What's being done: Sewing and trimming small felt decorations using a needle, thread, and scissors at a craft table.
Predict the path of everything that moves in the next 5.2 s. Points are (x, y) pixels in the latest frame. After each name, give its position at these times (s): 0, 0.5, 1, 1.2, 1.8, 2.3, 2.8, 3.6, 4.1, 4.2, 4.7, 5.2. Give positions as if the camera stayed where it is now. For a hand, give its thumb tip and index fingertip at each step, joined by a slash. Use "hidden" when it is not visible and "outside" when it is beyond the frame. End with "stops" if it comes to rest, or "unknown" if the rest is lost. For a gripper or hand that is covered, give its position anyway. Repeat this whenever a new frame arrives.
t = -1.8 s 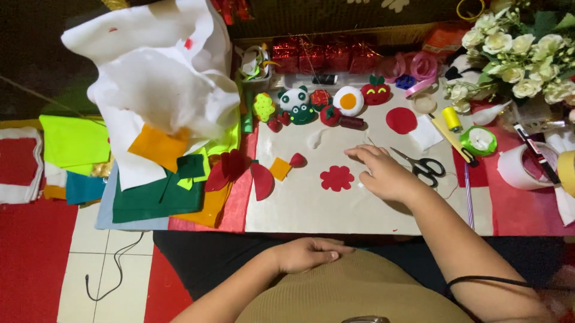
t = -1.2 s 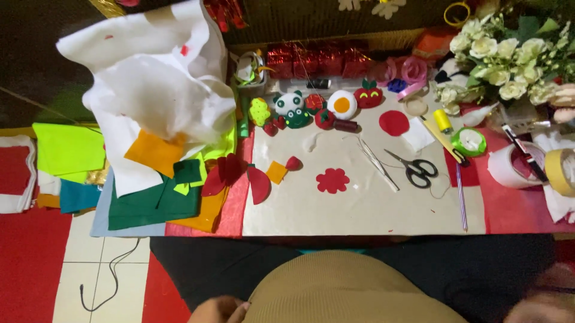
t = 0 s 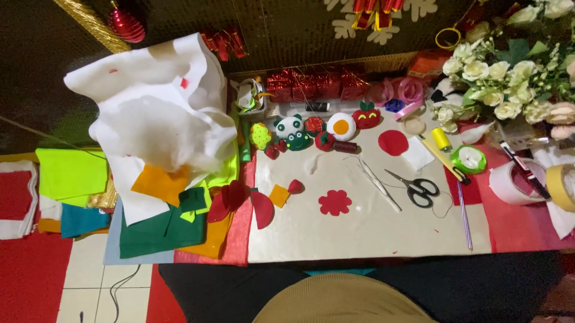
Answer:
small dark green felt piece: (192, 199) (192, 199) (192, 199) (192, 199) (192, 199) (193, 194) (300, 220) (321, 217) (356, 230) (355, 231) (350, 228) (350, 230)

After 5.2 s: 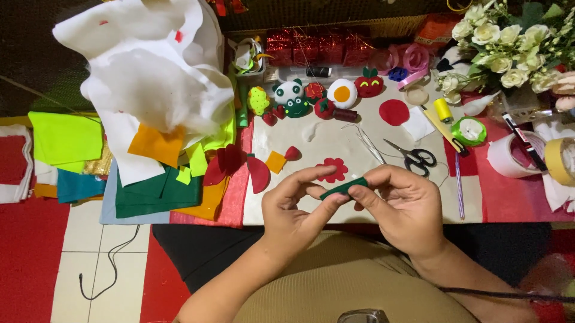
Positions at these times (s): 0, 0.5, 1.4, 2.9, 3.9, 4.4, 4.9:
small dark green felt piece: (343, 188) (346, 184) (344, 203) (372, 190) (375, 171) (370, 167) (380, 165)
left hand: (342, 193)/(331, 164) (343, 191)/(341, 180) (342, 199)/(347, 187) (235, 81)/(249, 65) (233, 61)/(238, 58) (227, 53)/(239, 42) (193, 176)/(183, 148)
right hand: (349, 189)/(353, 192) (345, 193)/(350, 186) (358, 208)/(349, 206) (381, 189)/(386, 186) (381, 176)/(386, 169) (381, 174)/(383, 168) (394, 169)/(399, 163)

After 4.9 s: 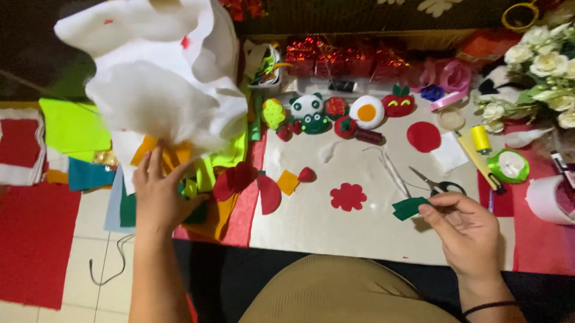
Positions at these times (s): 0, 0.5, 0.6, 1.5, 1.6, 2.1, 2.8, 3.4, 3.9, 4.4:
small dark green felt piece: (409, 208) (416, 216) (417, 216) (411, 213) (396, 218) (431, 216) (303, 214) (303, 214) (303, 211) (345, 213)
small green felt leaf: (261, 173) (261, 173) (261, 173) (261, 173) (261, 173) (261, 173) (254, 169) (302, 191) (264, 183) (261, 197)
orange felt square: (164, 153) (172, 143) (171, 149) (166, 156) stops
left hand: (201, 193)/(192, 163) (171, 170)/(177, 157) (170, 176)/(161, 167) (259, 222)/(252, 196) (314, 240)/(313, 199) (261, 200)/(246, 186) (254, 174)/(248, 165) (298, 197)/(294, 178) (262, 185)/(255, 173) (344, 228)/(337, 211)
right hand: (423, 209)/(429, 204) (432, 217)/(438, 209) (432, 218)/(438, 210) (429, 207)/(431, 203) (414, 210)/(417, 201) (448, 213)/(453, 204) (331, 232)/(330, 199) (315, 211)/(315, 196) (310, 220)/(314, 219) (368, 215)/(357, 207)

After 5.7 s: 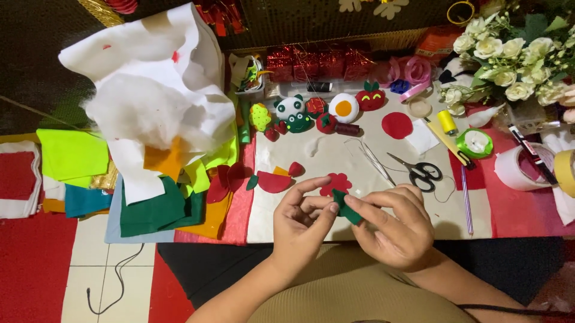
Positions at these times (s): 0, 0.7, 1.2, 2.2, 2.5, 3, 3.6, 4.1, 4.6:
small dark green felt piece: (347, 206) (351, 205) (358, 202) (352, 206) (346, 203) (346, 204) (348, 205) stops
left hand: (335, 207)/(328, 182) (344, 213)/(316, 153) (345, 202)/(329, 162) (351, 219)/(324, 161) (340, 204)/(321, 168) (343, 206)/(320, 172) (344, 206)/(341, 195) (341, 196)/(342, 200) (335, 206)/(326, 206)
right hand: (358, 215)/(349, 198) (354, 207)/(350, 192) (362, 205)/(358, 193) (351, 220)/(371, 201) (354, 219)/(376, 199) (355, 217)/(374, 195) (361, 205)/(355, 187) (359, 208)/(356, 187) (360, 217)/(365, 211)

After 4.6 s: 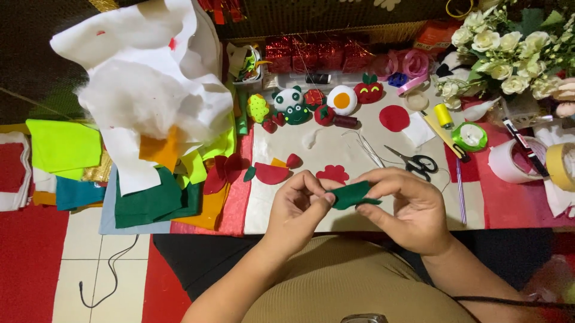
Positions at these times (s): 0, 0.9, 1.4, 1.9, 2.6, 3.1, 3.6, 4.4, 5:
small dark green felt piece: (351, 195) (349, 194) (321, 177) (326, 180) (324, 179) (328, 178) (335, 180) (400, 86) (367, 173)
black-handled scissors: (414, 162) (414, 162) (414, 162) (426, 166) (465, 164) (550, 87) (531, 82) outside hidden
left hand: (333, 196)/(325, 196) (346, 203)/(325, 181) (318, 183)/(310, 168) (319, 187)/(327, 171) (329, 194)/(334, 169) (333, 193)/(339, 168) (340, 194)/(348, 171) (397, 134)/(407, 89) (368, 191)/(374, 156)
right hand: (358, 206)/(364, 200) (364, 196)/(388, 185) (428, 179)/(430, 163) (432, 178)/(444, 167) (465, 175)/(490, 123) (564, 113)/(556, 69) (547, 106)/(532, 68) (484, 167)/(529, 119) (441, 222)/(436, 196)

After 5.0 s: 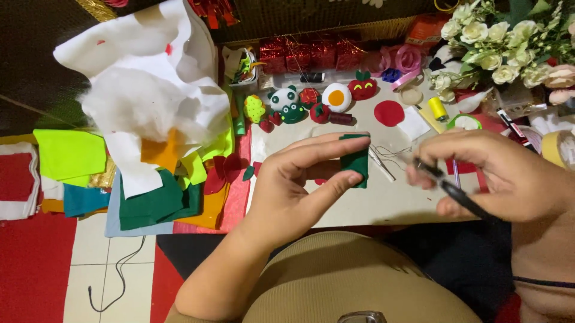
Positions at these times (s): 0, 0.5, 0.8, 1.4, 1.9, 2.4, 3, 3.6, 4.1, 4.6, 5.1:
small dark green felt piece: (355, 161) (360, 166) (359, 171) (371, 187) (370, 190) (358, 186) (348, 183) (358, 189) (359, 195) (359, 204) (358, 204)
black-handled scissors: (447, 187) (449, 164) (416, 179) (423, 205) (422, 204) (400, 174) (404, 168) (425, 173) (433, 175) (430, 187) (430, 205)
dark green felt offcut: hidden hidden hidden hidden hidden (310, 169) hidden hidden (305, 155) stops
left hand: (357, 177)/(361, 144) (362, 184)/(370, 153) (368, 187)/(369, 160) (378, 210)/(386, 182) (375, 213)/(385, 181) (307, 174)/(318, 142) (347, 191)/(322, 148) (349, 193)/(332, 154) (350, 199)/(349, 182) (350, 204)/(354, 197) (355, 216)/(351, 196)
right hand: (432, 208)/(427, 183) (376, 187)/(420, 147) (399, 209)/(409, 178) (408, 238)/(443, 209) (411, 235)/(449, 218) (384, 192)/(385, 176) (357, 195)/(392, 153) (368, 191)/(402, 160) (372, 197)/(405, 162) (378, 202)/(405, 175) (367, 207)/(407, 183)

